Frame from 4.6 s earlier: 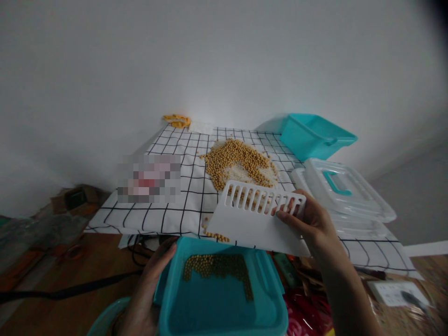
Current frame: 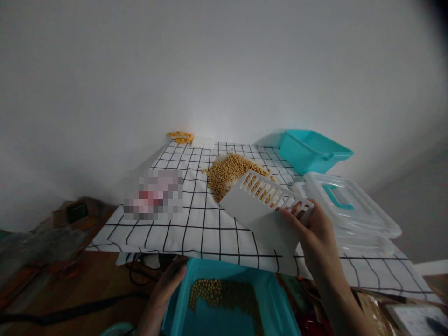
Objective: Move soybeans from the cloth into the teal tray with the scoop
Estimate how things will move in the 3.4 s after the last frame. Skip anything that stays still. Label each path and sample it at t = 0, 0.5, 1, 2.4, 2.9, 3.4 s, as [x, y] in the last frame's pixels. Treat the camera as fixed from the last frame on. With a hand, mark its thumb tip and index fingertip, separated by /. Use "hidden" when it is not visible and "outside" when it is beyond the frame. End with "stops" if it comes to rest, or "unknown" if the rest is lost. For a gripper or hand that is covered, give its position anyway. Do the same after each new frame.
white slotted plastic scoop: [265, 207] [268, 209] [260, 206] [252, 220] [271, 219] [259, 207]
right hand: [280, 207]/[290, 211] [282, 209]/[293, 214] [276, 205]/[286, 209] [267, 218]/[279, 223] [285, 218]/[297, 224] [273, 206]/[283, 211]

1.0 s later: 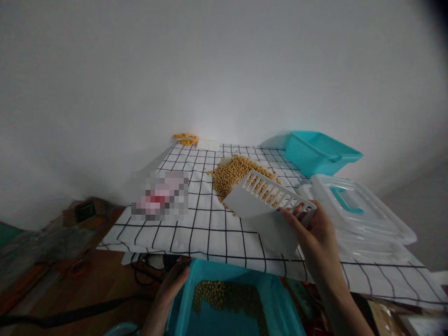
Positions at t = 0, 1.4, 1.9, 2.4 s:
white slotted plastic scoop: [267, 208] [259, 223] [279, 222] [267, 210]
left hand: [186, 261]/[195, 260] [177, 302]/[185, 277] unknown
right hand: [284, 208]/[294, 212] [276, 221]/[288, 226] [294, 221]/[306, 228] [281, 209]/[292, 214]

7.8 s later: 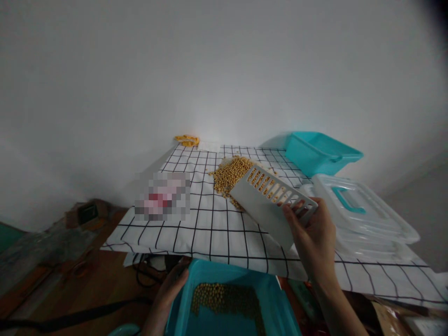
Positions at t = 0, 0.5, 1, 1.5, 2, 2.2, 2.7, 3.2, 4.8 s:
white slotted plastic scoop: [271, 202] [272, 202] [270, 201] [271, 202] [268, 206] [267, 208] [272, 204] [267, 207] [262, 212]
batch of soybeans: [228, 192] [229, 194] [231, 198] [233, 199] [234, 205] [233, 209] [237, 208] [236, 209] [233, 219]
right hand: [283, 204]/[296, 208] [283, 206]/[296, 210] [282, 206]/[295, 210] [284, 208]/[296, 211] [282, 210]/[292, 214] [282, 212]/[293, 217] [283, 211]/[296, 214] [281, 212]/[292, 215] [279, 219]/[287, 222]

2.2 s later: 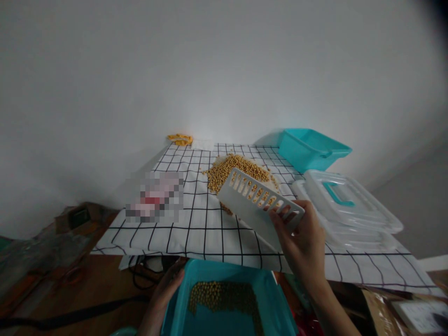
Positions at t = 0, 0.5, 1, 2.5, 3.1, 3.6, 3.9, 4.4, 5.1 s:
white slotted plastic scoop: [258, 205] [264, 202] [259, 204] [254, 210] [253, 213] [254, 218] [255, 220] [259, 226] [259, 226]
batch of soybeans: [225, 207] [229, 206] [228, 207] [225, 218] [223, 220] [224, 226] [224, 227] [224, 230] [223, 232]
left hand: [173, 279]/[184, 273] [179, 268]/[191, 262] [181, 273]/[192, 265] [175, 274]/[186, 267] [175, 268]/[187, 265] [179, 268]/[190, 261] [178, 266]/[191, 260] [177, 270]/[189, 264] [179, 275]/[190, 262]
right hand: [274, 209]/[284, 213] [275, 207]/[287, 210] [272, 209]/[283, 211] [270, 216]/[278, 219] [268, 219]/[277, 223] [271, 224]/[279, 230] [271, 227]/[279, 230] [274, 232]/[285, 238] [275, 232]/[285, 239]

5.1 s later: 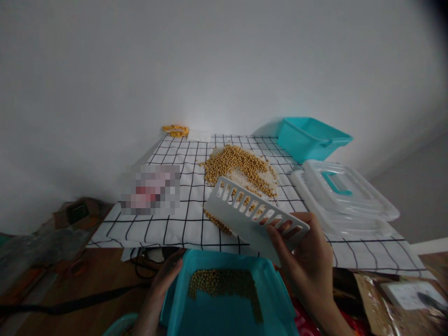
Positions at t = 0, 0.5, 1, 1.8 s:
white slotted plastic scoop: [255, 217] [258, 213] [258, 220] [256, 230]
batch of soybeans: [218, 223] [217, 224] [218, 224] [214, 233]
left hand: [175, 266]/[187, 254] [173, 280]/[180, 264] [173, 270]/[183, 258] [173, 292]/[174, 266]
right hand: [271, 222]/[281, 229] [274, 222]/[286, 228] [274, 228]/[284, 234] [273, 238]/[283, 245]

